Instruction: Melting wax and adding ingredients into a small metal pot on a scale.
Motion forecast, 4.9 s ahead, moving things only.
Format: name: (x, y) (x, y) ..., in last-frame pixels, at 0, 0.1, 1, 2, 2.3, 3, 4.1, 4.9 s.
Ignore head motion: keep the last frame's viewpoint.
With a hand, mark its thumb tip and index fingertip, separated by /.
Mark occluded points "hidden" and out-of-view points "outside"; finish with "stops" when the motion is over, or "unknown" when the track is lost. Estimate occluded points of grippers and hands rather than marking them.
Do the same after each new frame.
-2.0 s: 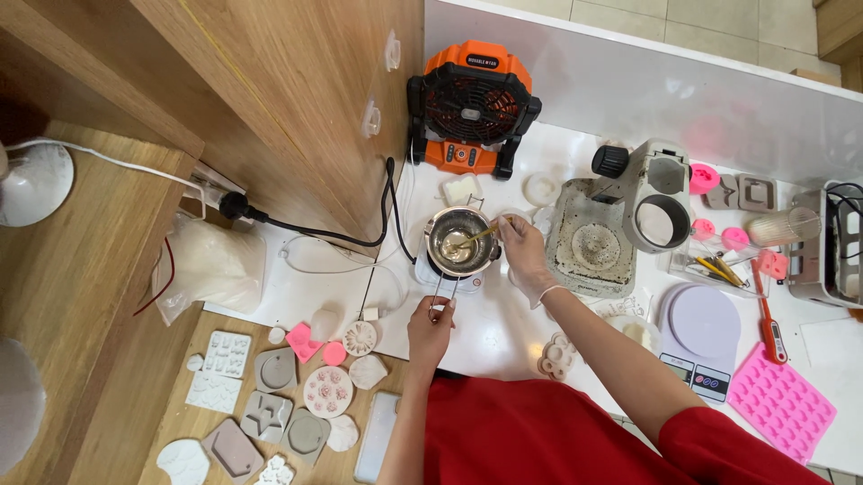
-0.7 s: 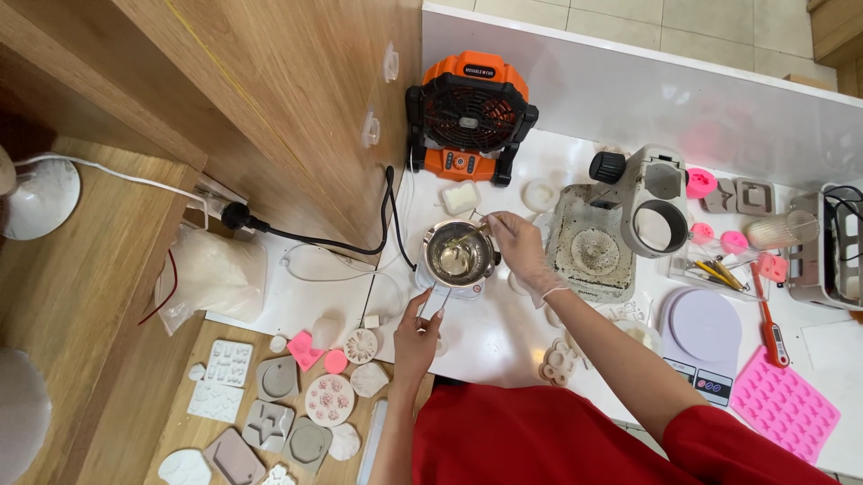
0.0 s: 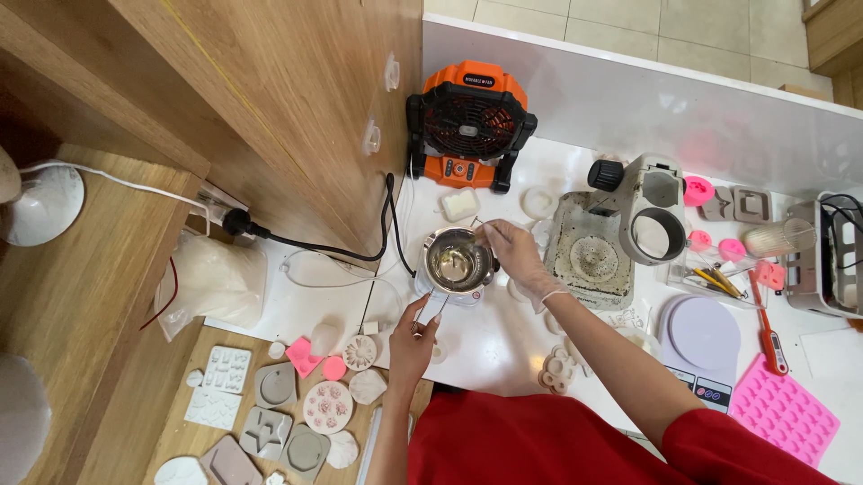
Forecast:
gold stirring spoon: (479, 240) (480, 242) (471, 237) (466, 247) (463, 255) (474, 246) stops
right hand: (483, 227)/(473, 233) (483, 231)/(476, 236) (485, 227)/(475, 229) (471, 240)/(461, 241) (473, 241)/(462, 246) (487, 224)/(478, 231) stops

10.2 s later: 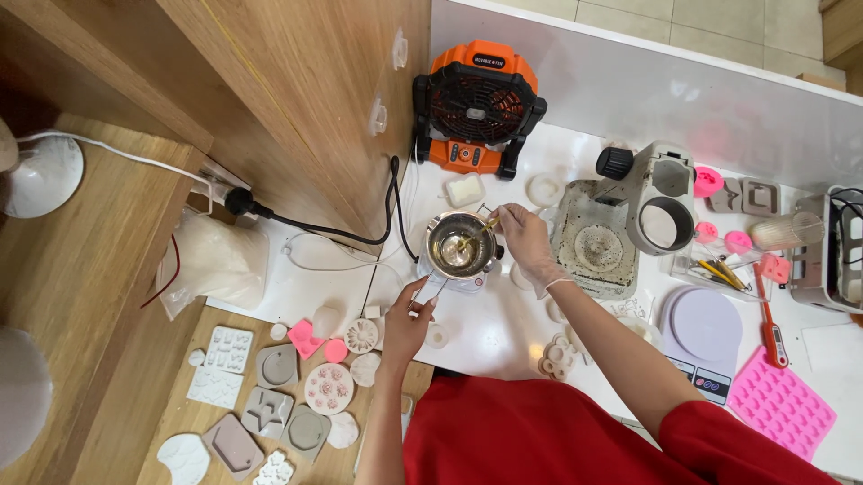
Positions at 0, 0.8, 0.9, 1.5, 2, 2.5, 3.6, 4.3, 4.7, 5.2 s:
gold stirring spoon: (483, 230) (481, 230) (483, 230) (481, 233) (478, 229) (481, 218) (487, 231) (507, 262) (507, 273) (496, 260)
right hand: (499, 213)/(488, 217) (483, 220)/(477, 224) (495, 214)/(486, 220) (494, 211)/(487, 214) (480, 218)/(474, 224) (494, 204)/(485, 213) (513, 221)/(499, 223) (509, 270)/(511, 265) (519, 285)/(523, 283) (519, 275)/(520, 268)

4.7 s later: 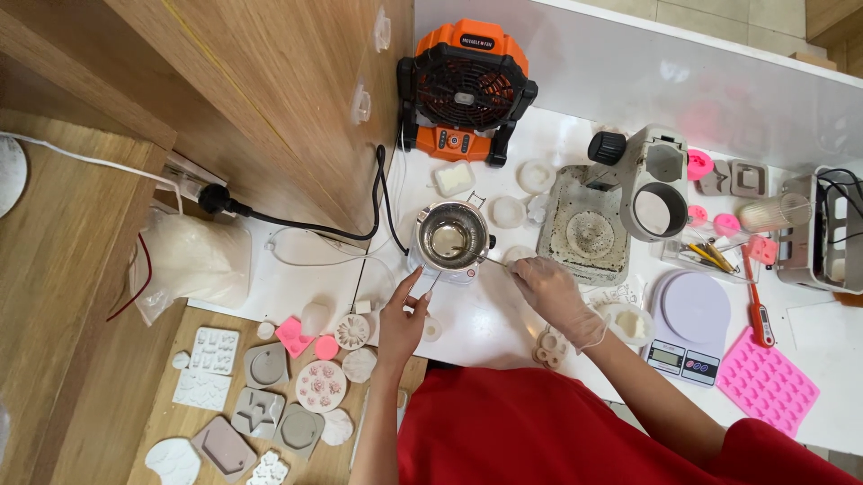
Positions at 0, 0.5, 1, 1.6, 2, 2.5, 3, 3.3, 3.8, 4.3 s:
gold stirring spoon: (500, 264) (489, 251) (495, 246) (509, 262) (509, 262) (505, 267) (506, 267) (506, 270) (503, 274) (512, 265)
right hand: (513, 275)/(517, 273) (512, 265)/(513, 258) (520, 264)/(519, 256) (533, 276)/(530, 274) (535, 280)/(528, 271) (530, 292)/(523, 274) (528, 294)/(521, 277) (527, 297)/(521, 277) (520, 299)/(514, 282) (524, 281)/(520, 270)

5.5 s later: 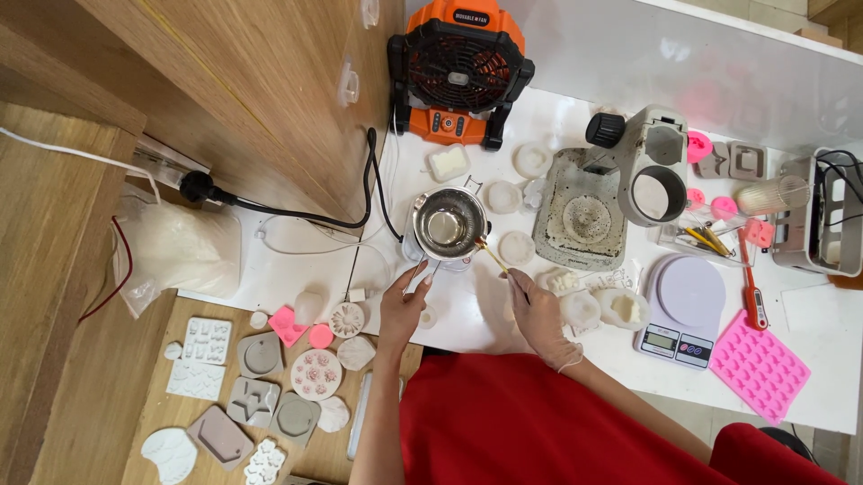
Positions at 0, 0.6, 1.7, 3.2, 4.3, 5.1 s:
small steel melting pot with wire handle: (449, 224) (448, 223) (455, 226) (459, 230) stops
gold stirring spoon: (499, 261) (498, 242) (496, 245) (495, 243) (488, 250) (486, 250)
left hand: (429, 280)/(425, 263) (430, 276)/(424, 261) (428, 282)/(431, 278) (433, 286)/(430, 301) (439, 289)/(434, 308) (441, 290)/(434, 310)
right hand: (512, 285)/(506, 273) (512, 259)/(500, 257) (510, 250)/(512, 244) (507, 246)/(513, 234) (499, 264)/(510, 258) (496, 261)/(500, 258)

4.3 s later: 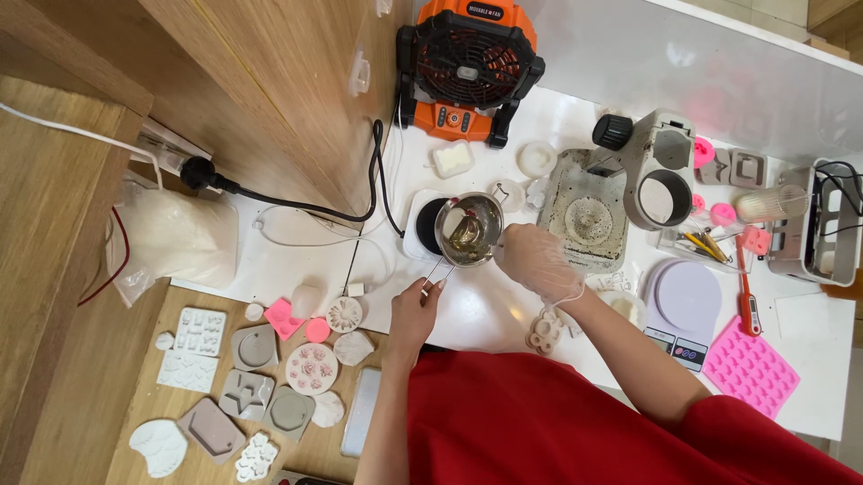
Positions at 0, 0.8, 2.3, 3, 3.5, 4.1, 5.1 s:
gold stirring spoon: (492, 247) (490, 247) (491, 246) (494, 246) (501, 246) (504, 248) (508, 256)
right hand: (503, 261)/(514, 255) (500, 258)/(503, 255) (492, 263)/(505, 259) (505, 261)/(509, 250) (519, 259)/(520, 244) (518, 257)/(518, 260) (518, 272)/(519, 276)

